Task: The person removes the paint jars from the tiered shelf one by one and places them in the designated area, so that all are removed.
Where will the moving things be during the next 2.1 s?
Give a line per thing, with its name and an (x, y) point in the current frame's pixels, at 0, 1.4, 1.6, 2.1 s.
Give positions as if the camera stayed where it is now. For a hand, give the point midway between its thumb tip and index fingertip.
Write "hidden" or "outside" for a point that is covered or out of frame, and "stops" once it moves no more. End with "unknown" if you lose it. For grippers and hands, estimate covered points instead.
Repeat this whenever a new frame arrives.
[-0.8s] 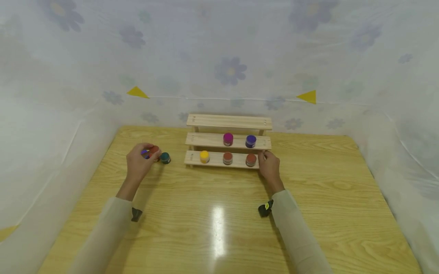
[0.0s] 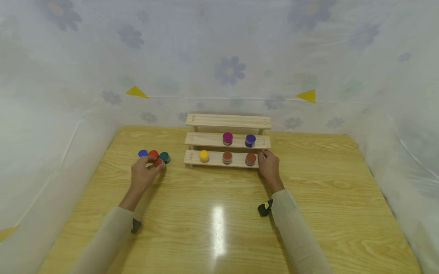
left hand: (162, 163) (166, 151) (174, 142) (200, 128)

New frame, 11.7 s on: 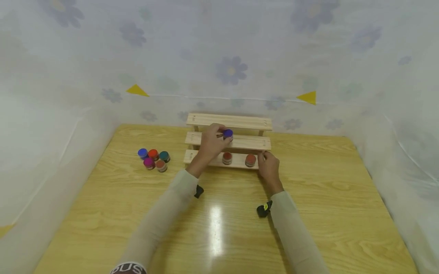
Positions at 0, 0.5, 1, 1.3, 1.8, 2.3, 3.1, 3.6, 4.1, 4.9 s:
dark violet paint jar: (228, 135) (206, 131) (174, 136) (160, 140) (139, 150) (133, 158) (137, 160) stops
left hand: (232, 134) (210, 130) (178, 135) (162, 139) (141, 149) (135, 157) (138, 160) (138, 154) (160, 144) (203, 151)

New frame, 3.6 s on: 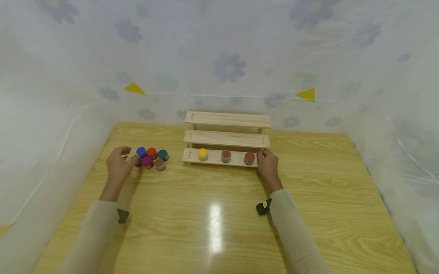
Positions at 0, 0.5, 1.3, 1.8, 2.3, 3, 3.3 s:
yellow paint jar: (202, 154) (202, 154) (202, 154) (203, 154) (202, 154) (194, 154) (185, 156)
left hand: (136, 153) (158, 143) (202, 150) (208, 154) (208, 154) (199, 154) (190, 155)

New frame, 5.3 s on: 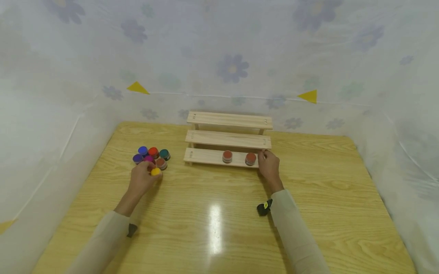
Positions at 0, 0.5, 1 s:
left hand: (159, 171) (157, 167) (178, 157)

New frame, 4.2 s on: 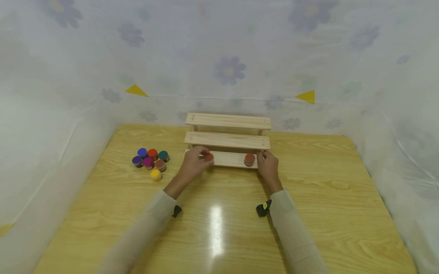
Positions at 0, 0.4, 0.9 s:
brown paint jar: (209, 158) (187, 157) (164, 157)
left hand: (214, 158) (193, 157) (171, 157)

